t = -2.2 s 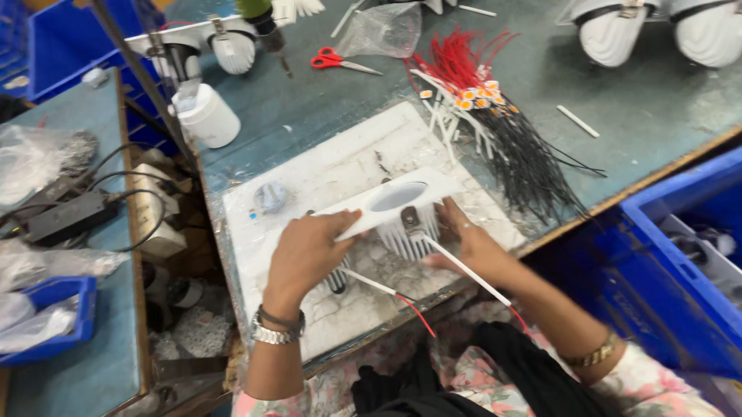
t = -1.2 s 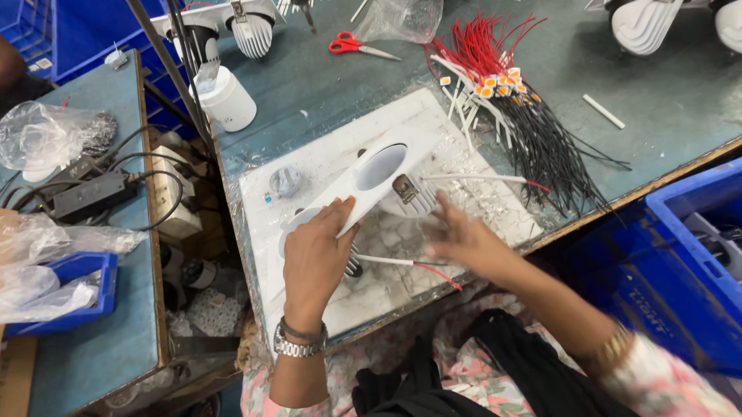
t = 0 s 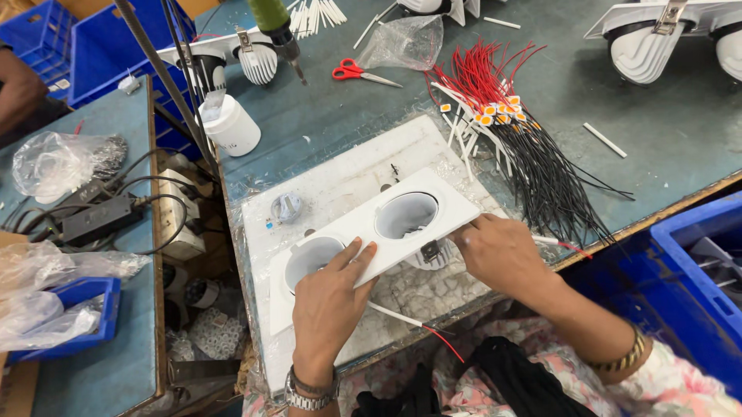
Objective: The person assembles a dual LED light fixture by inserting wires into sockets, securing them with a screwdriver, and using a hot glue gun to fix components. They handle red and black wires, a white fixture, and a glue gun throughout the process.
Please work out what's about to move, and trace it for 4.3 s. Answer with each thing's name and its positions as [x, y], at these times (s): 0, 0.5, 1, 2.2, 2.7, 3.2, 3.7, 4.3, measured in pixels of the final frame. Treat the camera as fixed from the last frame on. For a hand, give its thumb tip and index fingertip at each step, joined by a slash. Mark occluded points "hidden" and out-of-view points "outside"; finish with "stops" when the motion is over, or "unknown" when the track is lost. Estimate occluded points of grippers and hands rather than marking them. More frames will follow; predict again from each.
white dual LED light fixture: [366, 237] [361, 244] [364, 248] [368, 265] [367, 262] [374, 270] [369, 263] [377, 269]
left hand: [373, 281]/[371, 247] [369, 285]/[368, 250] [372, 295]/[368, 255] [375, 312]/[378, 278] [381, 318]/[379, 271] [390, 325]/[391, 279] [381, 316]/[381, 272] [383, 318]/[384, 280]
right hand: [459, 241]/[467, 241] [448, 244]/[458, 238] [455, 241]/[454, 243] [467, 248]/[463, 254] [465, 263]/[465, 252] [468, 251]/[464, 258] [469, 264]/[468, 251] [492, 271]/[486, 259]

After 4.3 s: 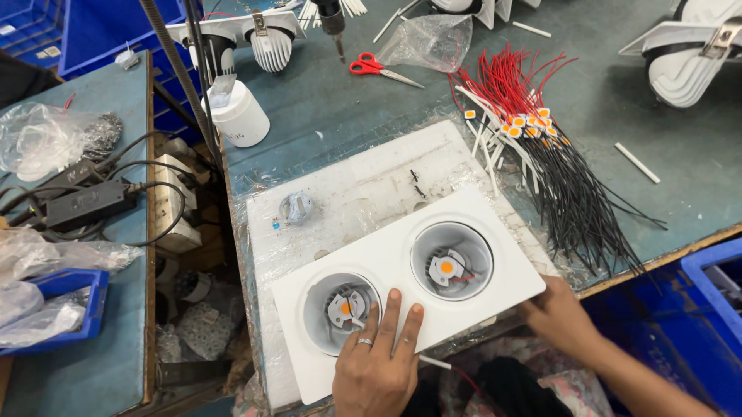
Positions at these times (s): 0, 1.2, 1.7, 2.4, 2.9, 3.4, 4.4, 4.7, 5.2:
left hand: [410, 346]/[415, 306] [402, 348]/[408, 304] [404, 353]/[412, 307] [404, 356]/[412, 309] [405, 354]/[413, 308] [405, 354]/[413, 307] [404, 354]/[416, 316] [404, 358]/[414, 314] [399, 355]/[410, 309]
right hand: [518, 296]/[512, 282] [505, 292]/[500, 307] [511, 297]/[507, 303] [509, 304]/[501, 303] [508, 303]/[502, 301] [503, 305]/[508, 298] [507, 312]/[508, 302] [513, 314]/[508, 316] [569, 344]/[564, 350]

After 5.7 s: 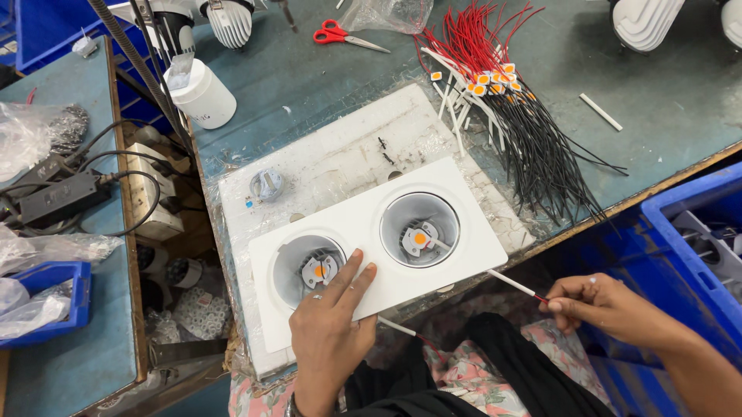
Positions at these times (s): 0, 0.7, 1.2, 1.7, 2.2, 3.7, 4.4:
left hand: [364, 319]/[371, 268] [365, 318]/[372, 269] [369, 311]/[364, 268] [346, 338]/[301, 285] [351, 335]/[316, 274] [351, 314]/[323, 294] [351, 319]/[319, 284]
right hand: [551, 302]/[550, 310] [545, 304]/[541, 311] [513, 192]/[508, 185] [338, 258]/[318, 264] [333, 262]/[313, 270] [337, 259]/[331, 250] [341, 280]/[324, 259]

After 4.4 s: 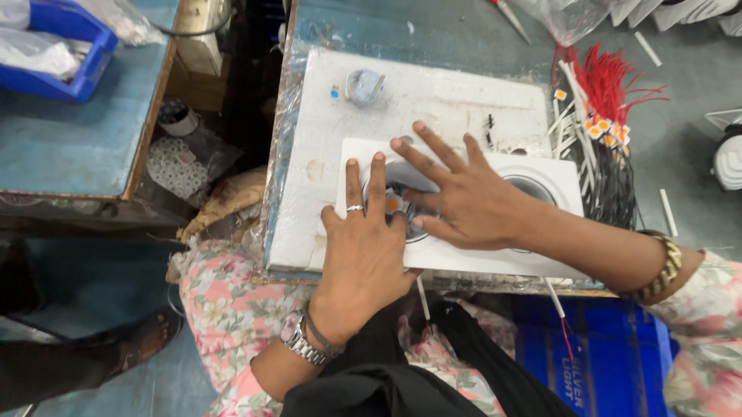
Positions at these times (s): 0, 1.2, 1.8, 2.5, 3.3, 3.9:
white dual LED light fixture: [459, 208] [459, 214] [457, 217] [462, 220] [463, 218] [429, 205]
left hand: [406, 268]/[393, 217] [405, 268]/[395, 222] [410, 270]/[387, 228] [396, 265]/[383, 239] [396, 260]/[385, 240] [361, 228]/[357, 201]
right hand: [418, 227]/[404, 198] [403, 248]/[406, 224] [407, 279]/[396, 222] [516, 201]/[512, 158] [526, 200]/[522, 166] [497, 212]/[498, 181]

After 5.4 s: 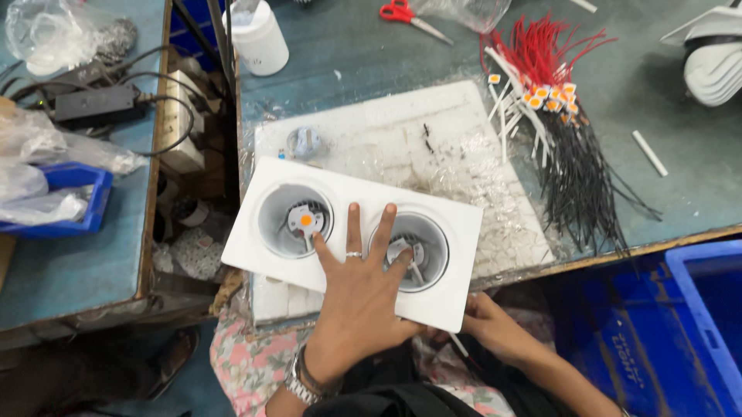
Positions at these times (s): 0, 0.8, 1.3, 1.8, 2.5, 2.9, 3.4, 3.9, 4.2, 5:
white dual LED light fixture: [354, 240] [353, 245] [349, 241] [368, 244] [359, 243] [356, 245] [357, 240] [352, 246] [354, 238] [359, 239]
left hand: [434, 331]/[410, 257] [408, 280]/[416, 280] [403, 273]/[408, 275] [438, 334]/[415, 273] [429, 322]/[419, 270] [428, 325]/[418, 273] [428, 329]/[422, 269] [420, 314]/[420, 265] [417, 310]/[407, 273] [423, 308]/[409, 264]
right hand: [446, 319]/[434, 319] [469, 367]/[452, 365] [502, 363]/[487, 359] [512, 272]/[500, 252] [424, 274]/[431, 262] [429, 282]/[432, 268] [433, 284]/[429, 272] [432, 271]/[426, 257] [439, 267]/[427, 252] [438, 273]/[419, 251]

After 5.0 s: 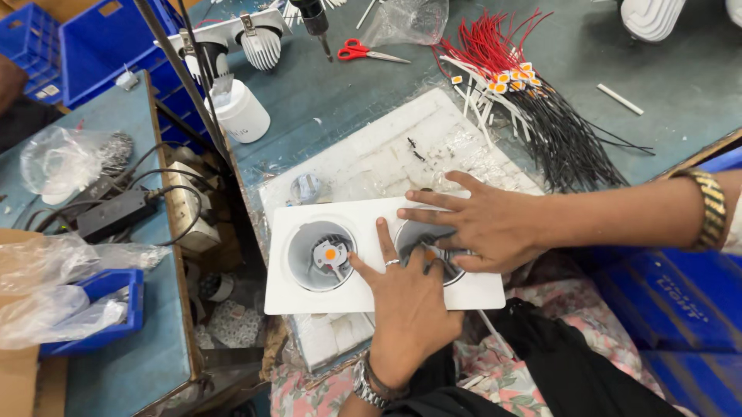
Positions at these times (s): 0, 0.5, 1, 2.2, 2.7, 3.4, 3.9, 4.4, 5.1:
white dual LED light fixture: [380, 255] [377, 260] [373, 269] [380, 247] [376, 252] [381, 277] [374, 241] [379, 246] [379, 246]
small black screw: hidden hidden hidden hidden hidden [419, 144] [456, 146] [428, 252] [432, 254]
left hand: [459, 299]/[433, 263] [476, 319]/[437, 262] [448, 284]/[438, 268] [482, 279]/[441, 254] [473, 284]/[431, 264] [442, 280]/[436, 275] [420, 253]/[411, 234] [422, 261]/[417, 248] [424, 263]/[420, 248]
right hand: [462, 263]/[438, 250] [456, 270]/[452, 259] [458, 294]/[444, 258] [519, 262]/[503, 223] [511, 206]/[509, 196] [424, 149]/[433, 145] [456, 148]/[455, 148] [440, 250]/[435, 245] [446, 257]/[444, 249]

